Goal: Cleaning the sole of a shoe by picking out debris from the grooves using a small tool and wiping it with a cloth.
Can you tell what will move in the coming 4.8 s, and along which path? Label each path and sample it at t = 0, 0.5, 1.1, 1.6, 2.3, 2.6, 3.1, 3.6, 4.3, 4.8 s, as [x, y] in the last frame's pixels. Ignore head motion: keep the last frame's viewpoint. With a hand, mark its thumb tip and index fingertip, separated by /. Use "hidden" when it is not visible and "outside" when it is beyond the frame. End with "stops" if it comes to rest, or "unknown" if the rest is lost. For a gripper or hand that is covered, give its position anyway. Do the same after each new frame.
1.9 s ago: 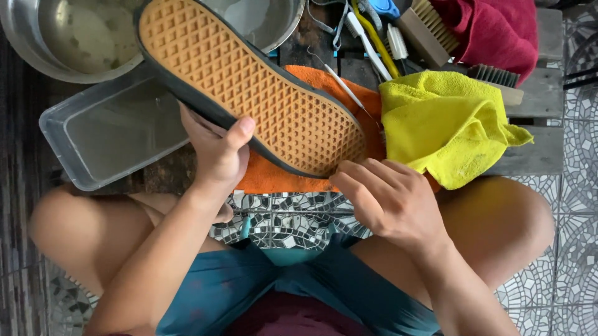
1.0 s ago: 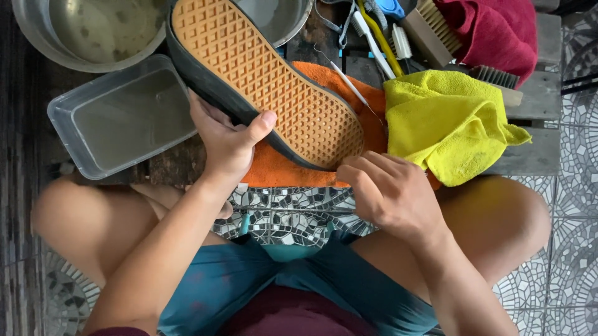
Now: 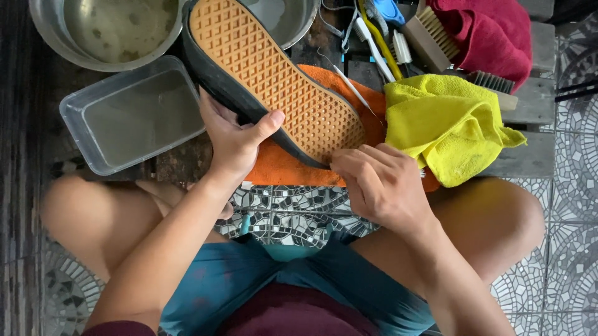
yellow microfiber cloth: [447, 126] [452, 126] [456, 125] [454, 125] [452, 127] [450, 127] [460, 113] [449, 110] stops
thin metal dental pick: [351, 87] [351, 87] [351, 87] [351, 87] [351, 87] [351, 87] [351, 87] [347, 80] [418, 138] [412, 145]
left hand: [289, 113]/[230, 61] [289, 113]/[232, 63] [286, 109]/[230, 57] [287, 110]/[228, 58] [285, 110]/[229, 58] [287, 112]/[230, 61] [287, 112]/[230, 61] [271, 113]/[227, 63] stops
right hand: [344, 164]/[335, 165] [363, 149]/[358, 141] [371, 158]/[371, 134] [363, 168]/[363, 136] [366, 162]/[369, 130] [345, 163]/[351, 148] [383, 135]/[383, 116] [350, 93]/[368, 86] [391, 152]/[394, 149] [378, 156]/[378, 154]

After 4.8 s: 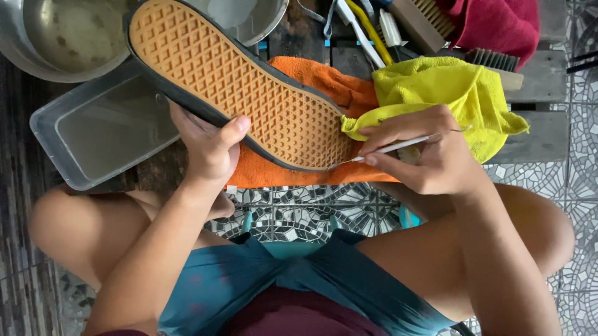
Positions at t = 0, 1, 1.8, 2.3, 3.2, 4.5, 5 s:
thin metal dental pick: [396, 147] [389, 173] [370, 246] [388, 179] [385, 149] [372, 145] [429, 91]
left hand: [242, 117]/[187, 60] [244, 116]/[187, 60] [246, 115]/[194, 66] [255, 115]/[191, 64] [252, 117]/[191, 64] stops
right hand: [362, 159]/[363, 156] [355, 167]/[359, 167] [339, 194]/[347, 201] [355, 176]/[349, 181] [347, 142]/[343, 142] [336, 132]/[334, 132] [399, 68]/[389, 84]

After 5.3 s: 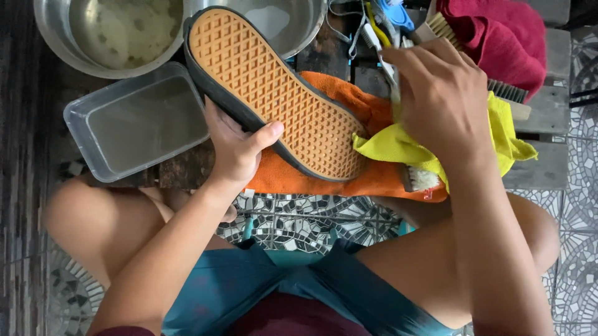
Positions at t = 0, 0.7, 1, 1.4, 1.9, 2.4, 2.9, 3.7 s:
yellow microfiber cloth: [495, 135] [495, 135] [460, 113] [467, 123] [465, 128] stops
thin metal dental pick: [389, 71] [374, 68] stops
right hand: [407, 65]/[386, 55] [372, 115]/[366, 116] [396, 149]/[371, 148] [367, 182]/[373, 163] [376, 168]/[378, 164] [365, 166]/[374, 164] [372, 167]/[378, 165] [368, 165]/[382, 165]

